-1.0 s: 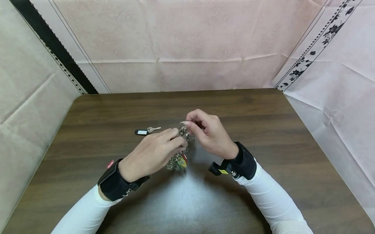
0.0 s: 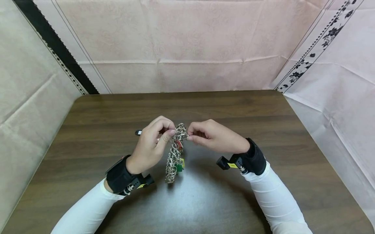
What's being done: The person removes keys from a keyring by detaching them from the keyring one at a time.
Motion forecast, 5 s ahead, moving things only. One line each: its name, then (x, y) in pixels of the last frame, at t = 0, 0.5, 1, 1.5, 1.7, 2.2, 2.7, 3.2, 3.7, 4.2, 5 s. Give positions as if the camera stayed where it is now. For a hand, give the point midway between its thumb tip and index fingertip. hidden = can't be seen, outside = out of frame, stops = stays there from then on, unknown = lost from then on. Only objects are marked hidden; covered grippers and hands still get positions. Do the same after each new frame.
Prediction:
large metal key organizer ring with tagged keys: (175, 153) (178, 156) (179, 155) (182, 155) (183, 156) (181, 159) (180, 159) (179, 157) stops
key with red tag: (179, 145) (181, 143) (183, 140) (184, 140) (184, 140) (185, 140) (179, 143) (181, 142) (185, 142) (189, 142) hidden
right hand: (188, 139) (175, 139) (182, 136) (182, 134) (183, 133) (181, 134) (178, 136) (177, 134) (177, 130) (179, 132) (177, 134)

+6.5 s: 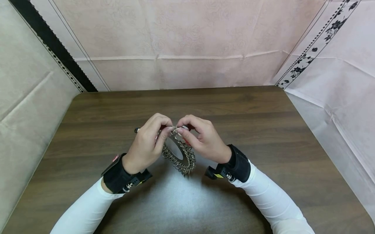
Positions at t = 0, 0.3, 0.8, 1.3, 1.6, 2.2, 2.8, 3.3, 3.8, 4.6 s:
large metal key organizer ring with tagged keys: (178, 152) (179, 153) (180, 150) (178, 152) (177, 153) (177, 155) (178, 157) (181, 160) (183, 157) (181, 154)
key with red tag: hidden hidden (187, 140) (184, 141) (183, 142) (184, 141) (188, 142) (189, 139) (186, 139) (180, 131)
left hand: (171, 127) (172, 128) (171, 127) (168, 125) (167, 125) (168, 128) (171, 133) (175, 136) (174, 132) (172, 131)
right hand: (177, 130) (178, 130) (178, 128) (176, 130) (175, 132) (178, 130) (179, 130) (178, 129) (184, 133) (180, 133)

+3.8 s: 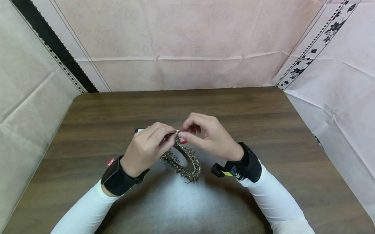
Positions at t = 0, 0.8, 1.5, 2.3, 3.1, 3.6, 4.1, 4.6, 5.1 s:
key with red tag: (183, 140) (178, 131) (176, 129) hidden (178, 140) (177, 139) (175, 138) (173, 137) (177, 137)

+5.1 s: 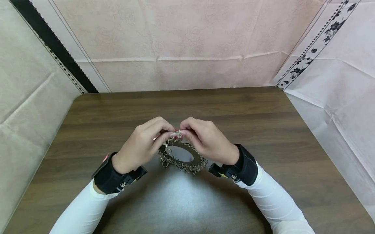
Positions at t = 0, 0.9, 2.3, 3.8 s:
large metal key organizer ring with tagged keys: (182, 153) (180, 151) (184, 146) (186, 146)
key with red tag: (178, 137) hidden (158, 125) (164, 138)
left hand: (173, 134) (174, 135) (157, 120) (155, 123)
right hand: (180, 133) (182, 129) (187, 124) (188, 124)

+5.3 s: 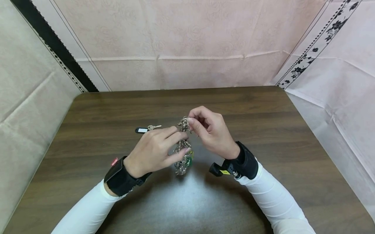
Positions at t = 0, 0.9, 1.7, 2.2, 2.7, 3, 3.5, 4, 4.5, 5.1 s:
large metal key organizer ring with tagged keys: (183, 148) (186, 141) (178, 149) (176, 150) (179, 149) (180, 151) (179, 154) stops
left hand: (186, 143) (181, 141) (174, 133) (172, 128) (173, 127) (174, 129) (177, 132) (173, 128) (174, 134) (177, 134)
right hand: (187, 121) (189, 120) (184, 124) (182, 126) (181, 128) (183, 127) stops

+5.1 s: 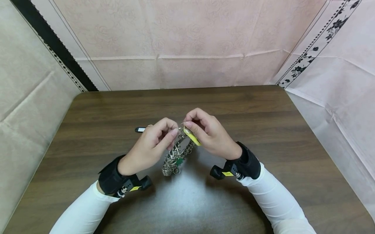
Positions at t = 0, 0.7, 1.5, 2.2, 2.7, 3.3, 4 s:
right hand: (184, 125) (186, 124) (183, 126) (182, 126) (181, 130) (179, 134) (181, 131)

